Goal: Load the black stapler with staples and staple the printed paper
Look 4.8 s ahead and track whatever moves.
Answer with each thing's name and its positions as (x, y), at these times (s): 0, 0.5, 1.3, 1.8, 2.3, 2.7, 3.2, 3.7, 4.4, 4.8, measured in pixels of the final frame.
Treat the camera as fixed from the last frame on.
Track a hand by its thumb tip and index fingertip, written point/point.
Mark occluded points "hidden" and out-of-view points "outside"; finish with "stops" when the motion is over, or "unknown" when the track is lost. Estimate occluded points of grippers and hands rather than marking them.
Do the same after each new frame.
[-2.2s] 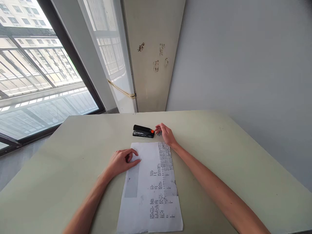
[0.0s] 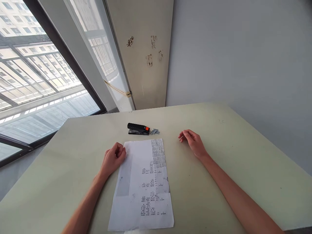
black stapler with orange button: (138, 129) (138, 129) (151, 129) (187, 151) stops
strip of silver staples: hidden hidden hidden hidden hidden hidden hidden (153, 131) (168, 148) (170, 153)
left hand: (124, 150)/(120, 154) (137, 131)/(134, 125) (150, 131)/(149, 125) (185, 153)/(183, 148) (170, 158)/(169, 144) (172, 160)/(171, 150) (169, 157)/(168, 154) (158, 131)/(154, 130) (167, 146)/(162, 153) (173, 150)/(162, 157)
right hand: (183, 130)/(181, 137) (184, 130)/(181, 137) (187, 127)/(183, 134) (196, 123)/(190, 128) (201, 123)/(186, 128) (199, 125)/(185, 131) (194, 131)/(184, 139) stops

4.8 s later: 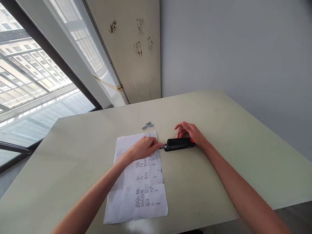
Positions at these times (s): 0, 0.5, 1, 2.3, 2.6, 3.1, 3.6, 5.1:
black stapler with orange button: (179, 144) (180, 144) (180, 144) (179, 146) (179, 146) (176, 149) (177, 149) (179, 151)
printed white paper: (136, 174) (136, 174) (136, 174) (136, 174) (139, 174) (146, 174) (154, 169) (154, 169)
left hand: (164, 143)/(154, 151) (166, 144)/(154, 151) (158, 151)/(156, 151) (153, 139)/(150, 137) (140, 138)/(136, 135) (145, 136)/(143, 139) (153, 132)/(150, 135) (154, 132)/(151, 134)
right hand: (183, 122)/(175, 131) (183, 122)/(176, 130) (194, 113)/(179, 123) (186, 119)/(176, 128) (169, 125)/(164, 131) (158, 132)/(157, 125) (157, 137)/(155, 129) (156, 139)/(156, 134)

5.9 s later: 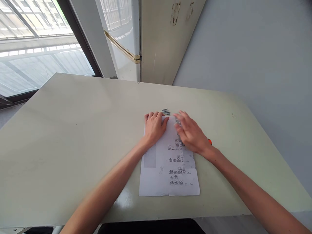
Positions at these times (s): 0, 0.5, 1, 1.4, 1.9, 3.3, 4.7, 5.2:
black stapler with orange button: (195, 142) (192, 142) (191, 133) (189, 136) (185, 138) (222, 120) (166, 135) (166, 135)
printed white paper: (167, 155) (151, 158) (137, 158) (136, 157) (128, 153) (235, 155) (226, 150) (226, 150)
left hand: (167, 117)/(165, 118) (155, 119)/(153, 121) (141, 119)/(139, 119) (141, 119)/(139, 118) (134, 115)/(133, 113) (225, 150)/(236, 143) (145, 116)/(148, 117) (136, 111)/(140, 112)
right hand: (177, 126)/(173, 116) (196, 146)/(193, 138) (195, 136)/(195, 129) (195, 140)/(193, 134) (208, 128)/(196, 129) (231, 123)/(240, 120) (183, 124)/(176, 124) (183, 125)/(176, 125)

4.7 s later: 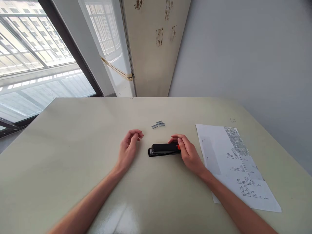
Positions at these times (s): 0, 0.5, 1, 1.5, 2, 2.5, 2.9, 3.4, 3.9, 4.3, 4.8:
black stapler with orange button: (165, 150) (165, 149) (165, 151) (167, 150) (218, 157) (225, 156) (183, 153) (179, 148) (178, 150) (179, 152) (179, 162)
left hand: (138, 133)/(142, 134) (129, 129)/(133, 130) (131, 130)/(135, 131) (129, 128)/(135, 132) (129, 125)/(135, 130) (133, 127)/(137, 131) (148, 138)/(151, 141) (152, 147)/(156, 140) (157, 152)/(160, 142) (154, 152)/(153, 150) (162, 180)/(159, 171)
right hand: (179, 139)/(171, 138) (178, 139)/(171, 140) (166, 157)/(167, 150) (169, 156)/(167, 151) (222, 161)/(215, 154) (229, 162)/(224, 155) (184, 159)/(184, 151) (180, 154)/(180, 147) (179, 154)/(179, 147) (180, 156)/(179, 150) (184, 161)/(179, 152)

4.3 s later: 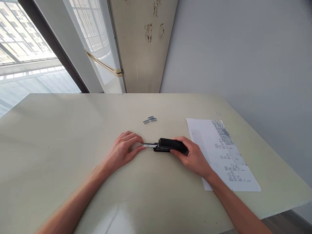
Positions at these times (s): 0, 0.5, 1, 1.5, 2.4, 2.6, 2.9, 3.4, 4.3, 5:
black stapler with orange button: (171, 146) (171, 156) (162, 166) (162, 166) (163, 164) (163, 164) (163, 164) (163, 164) (154, 153) (133, 137)
printed white paper: (218, 152) (218, 152) (218, 152) (218, 152) (218, 152) (218, 152) (218, 152) (217, 156) (208, 162) (174, 186)
left hand: (145, 147)/(145, 145) (154, 174)/(151, 166) (142, 171)/(144, 159) (127, 130)/(127, 144) (140, 141)/(139, 147) (140, 141)/(139, 147) (140, 141)/(138, 147) (141, 145)/(139, 148) (149, 156)/(149, 152) (128, 139)/(128, 133)
right hand: (172, 149)/(170, 143) (175, 152)/(170, 145) (169, 153)/(165, 149) (173, 144)/(169, 147) (207, 135)/(205, 132) (216, 137)/(217, 130) (212, 134)/(221, 126) (211, 142)/(213, 134) (203, 146)/(204, 136) (186, 166)/(180, 153)

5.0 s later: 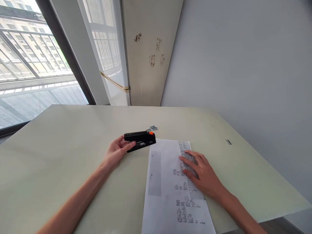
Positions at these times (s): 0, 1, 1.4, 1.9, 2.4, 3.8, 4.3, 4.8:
black stapler with orange button: (140, 140) (129, 128) (132, 128) (131, 129) (131, 129) (131, 129) (131, 127) (151, 132)
printed white paper: (174, 185) (129, 184) (128, 179) stops
left hand: (136, 141)/(135, 137) (127, 130)/(122, 127) (129, 131)/(125, 124) (115, 133)/(112, 136) (115, 133)/(112, 137) (115, 133)/(113, 132) (130, 126)/(127, 123) (150, 132)/(146, 129)
right hand: (185, 169)/(179, 157) (143, 168)/(141, 157) (150, 159)/(147, 154) (163, 144)/(160, 148) (164, 143)/(163, 146) (167, 141)/(165, 144) (167, 140)/(164, 143) (173, 134)/(171, 136)

